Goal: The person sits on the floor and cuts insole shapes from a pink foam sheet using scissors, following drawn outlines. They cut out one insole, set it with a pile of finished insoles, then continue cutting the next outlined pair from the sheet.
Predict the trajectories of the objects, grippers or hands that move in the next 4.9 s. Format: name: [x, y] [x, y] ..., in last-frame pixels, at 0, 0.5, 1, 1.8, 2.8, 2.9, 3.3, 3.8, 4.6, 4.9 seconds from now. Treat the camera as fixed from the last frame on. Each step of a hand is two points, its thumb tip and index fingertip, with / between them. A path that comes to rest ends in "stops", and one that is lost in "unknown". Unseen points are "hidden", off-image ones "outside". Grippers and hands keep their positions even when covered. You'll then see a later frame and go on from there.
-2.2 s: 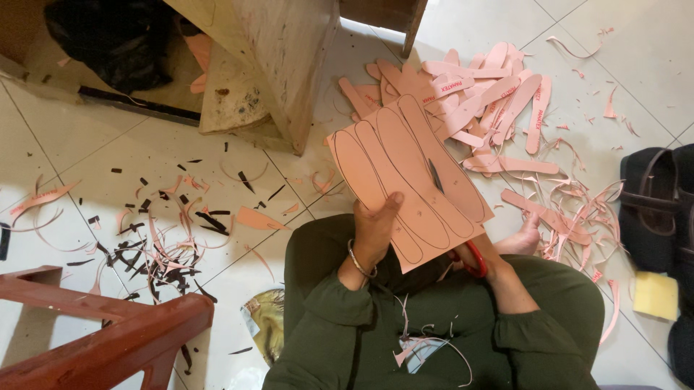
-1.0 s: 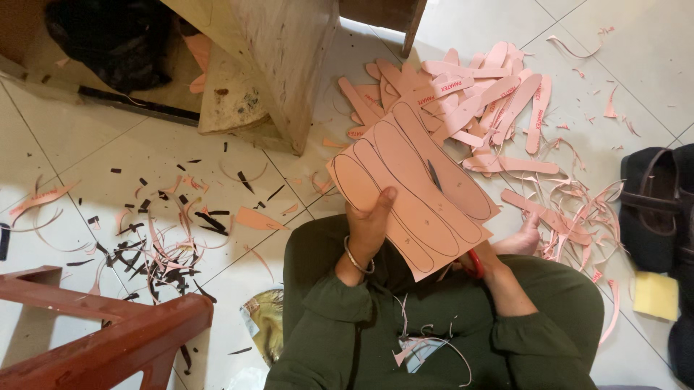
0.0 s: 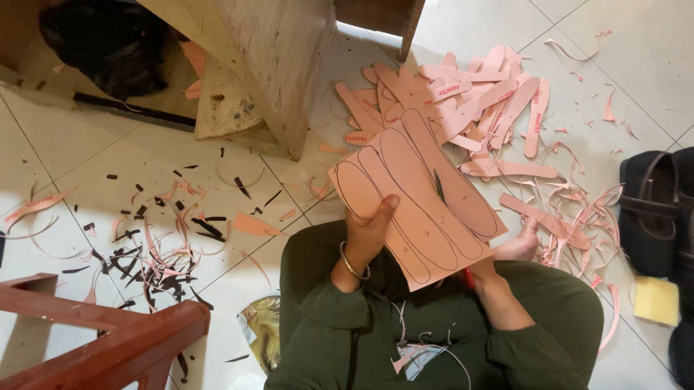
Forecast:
red-handled scissors: [464, 265] [466, 265] [465, 248] [524, 372] outside outside outside outside outside [498, 384]
pink foam sheet with drawn outlines: [414, 202] [410, 204] [375, 165] [421, 270] [428, 332] [433, 339] [450, 366] [450, 385] [446, 376] [439, 365]
left hand: [395, 196]/[395, 188] [391, 199]/[391, 188] [360, 167]/[357, 163] [400, 296]/[401, 286] [425, 375]/[423, 367] [427, 376]/[427, 369] [442, 386]/[449, 364] outside outside/[442, 381] [427, 380]/[435, 363]
right hand: [447, 222]/[439, 206] [445, 221]/[437, 208] [444, 252]/[440, 249] outside/[516, 383] outside outside outside outside outside outside

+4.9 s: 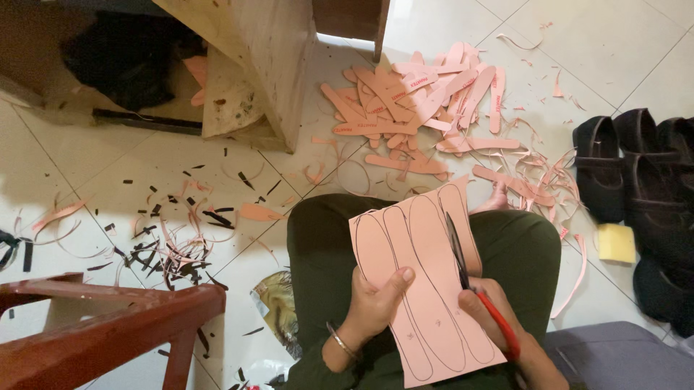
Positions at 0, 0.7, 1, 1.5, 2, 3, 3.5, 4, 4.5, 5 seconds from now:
red-handled scissors: [468, 286] [467, 285] [467, 285] [465, 280] [468, 271] [493, 262] [527, 252] [527, 258] [510, 282] [484, 272]
pink foam sheet with drawn outlines: [423, 284] [425, 289] [425, 292] [426, 292] [433, 299] [362, 213] [357, 190] stops
pink foam insole piece: hidden hidden hidden hidden hidden [431, 190] [431, 190] [429, 192] [463, 251] [444, 266]
left hand: [408, 271]/[413, 262] [410, 273]/[415, 265] [412, 276]/[418, 267] [410, 273]/[416, 266] [418, 280]/[423, 273] [365, 232]/[323, 202] [436, 223]/[448, 201] [440, 205]/[448, 201] [423, 200]/[421, 196] [443, 239]/[441, 242]
right hand: [462, 293]/[447, 302] [461, 290]/[447, 300] [459, 289]/[442, 295] [458, 282]/[444, 296] [457, 274]/[442, 281] [504, 275]/[468, 269] [533, 257]/[493, 264] [523, 265]/[495, 265] [486, 295]/[476, 285] [474, 286]/[462, 274]

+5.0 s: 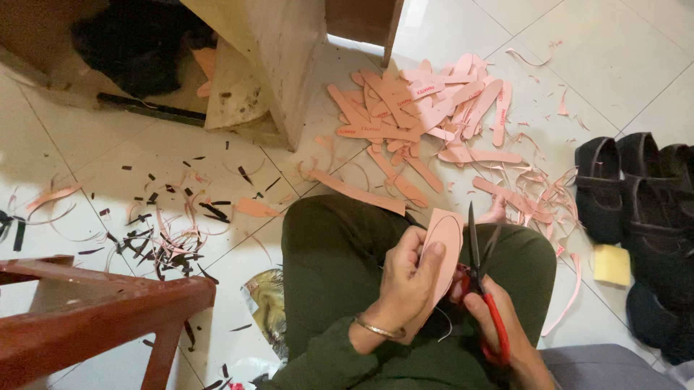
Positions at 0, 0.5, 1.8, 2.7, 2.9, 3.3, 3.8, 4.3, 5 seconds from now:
red-handled scissors: [477, 284] [466, 296] [463, 296] [468, 293] [470, 293] [471, 292] [476, 288] [478, 286] [482, 288]
pink foam insole piece: [436, 271] [421, 271] [411, 268] [416, 271] [420, 271] [415, 271] [417, 277] [416, 277] [410, 277]
left hand: [438, 247]/[436, 250] [440, 247]/[433, 252] [438, 257]/[430, 262] [444, 266]/[438, 264] [446, 266]/[440, 265] [445, 266]/[439, 265] [449, 272]/[441, 272] [444, 273]/[435, 272] [445, 278]/[439, 271]
right hand: [467, 297]/[455, 285] [447, 307]/[439, 292] [444, 300]/[442, 304] [449, 297]/[445, 292] [452, 296]/[449, 294] [457, 298]/[455, 305] [455, 294]/[451, 285] [466, 298]/[466, 302] [469, 300]/[469, 296]

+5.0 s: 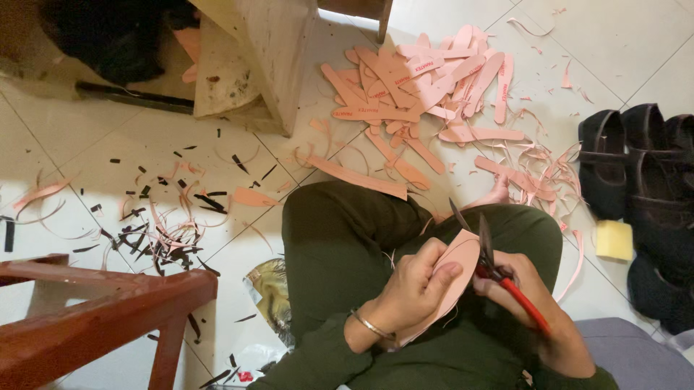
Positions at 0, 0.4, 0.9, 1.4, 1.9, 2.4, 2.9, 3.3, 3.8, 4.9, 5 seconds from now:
red-handled scissors: [491, 273] [498, 272] [480, 256] [464, 276] [470, 278] [474, 281] [481, 282] [480, 285] [474, 285] [473, 295] [469, 296]
pink foam insole piece: [447, 292] [438, 293] [413, 224] [385, 225] [373, 253] [371, 249] [370, 231] [374, 220] [376, 206] [390, 205] [395, 207]
left hand: [457, 267]/[449, 259] [455, 268]/[445, 261] [472, 278]/[446, 278] [459, 246]/[458, 243] [454, 249]/[452, 246] [453, 250]/[451, 242] [458, 259]/[460, 252] [455, 262]/[460, 255] [442, 244]/[443, 242] [445, 254]/[443, 252] [446, 258]/[446, 256]
right hand: [478, 286]/[479, 281] [495, 290]/[485, 285] [465, 273]/[456, 268] [448, 289]/[443, 291] [452, 286]/[448, 276] [458, 289]/[453, 285] [467, 299]/[462, 290] [470, 303]/[466, 295] [462, 303]/[457, 299] [458, 307]/[460, 312] [456, 309]/[451, 306]

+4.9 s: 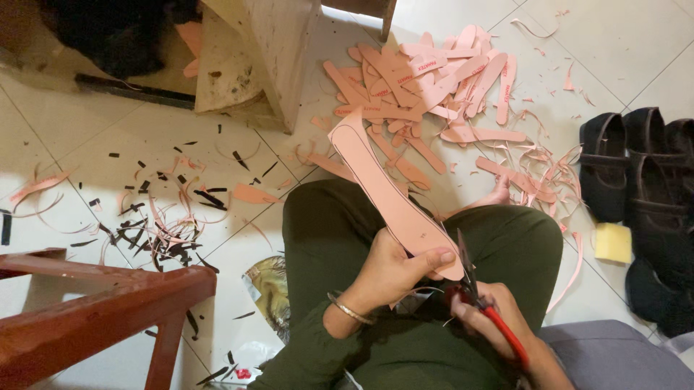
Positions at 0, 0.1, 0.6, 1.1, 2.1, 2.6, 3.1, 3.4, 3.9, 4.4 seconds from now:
pink foam insole piece: [394, 204] [399, 206] [407, 212] [417, 217] [424, 223] [435, 235] [430, 233] [432, 247] [430, 247] [436, 258]
left hand: [448, 254]/[446, 252] [449, 258]/[448, 256] [452, 264]/[451, 259] [452, 277]/[449, 275] [444, 249]/[442, 229] [446, 259]/[446, 241] [439, 252]/[442, 231] [441, 255]/[442, 246] stops
right hand: [459, 307]/[460, 312] [457, 309]/[452, 307] [456, 309]/[455, 312] [452, 311]/[443, 307] [451, 305]/[451, 302] [456, 305]/[453, 295] [455, 306]/[454, 299] [454, 310]/[444, 291] [457, 306]/[454, 299] [454, 304]/[448, 299]

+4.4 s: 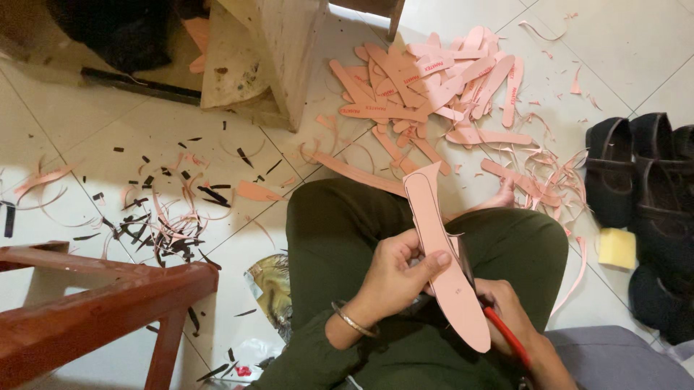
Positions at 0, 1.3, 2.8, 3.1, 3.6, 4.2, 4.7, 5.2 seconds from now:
red-handled scissors: [476, 295] [471, 292] [470, 283] [462, 266] [467, 283] [465, 281] [456, 258] [462, 275]
pink foam insole piece: [442, 260] [446, 281] [462, 297] [465, 299] [460, 303] [458, 305] stops
left hand: [445, 255]/[448, 248] [437, 246]/[441, 246] [443, 252]/[446, 257] [446, 257]/[449, 262] [442, 252]/[446, 266] [441, 245]/[445, 251] [439, 241]/[443, 240] [443, 243]/[444, 251]
right hand: [459, 306]/[452, 301] [457, 305]/[448, 299] [447, 287]/[446, 296] [447, 277]/[448, 299] [442, 288]/[443, 296] [443, 282]/[442, 290] [442, 276]/[446, 290] [443, 281]/[448, 288]

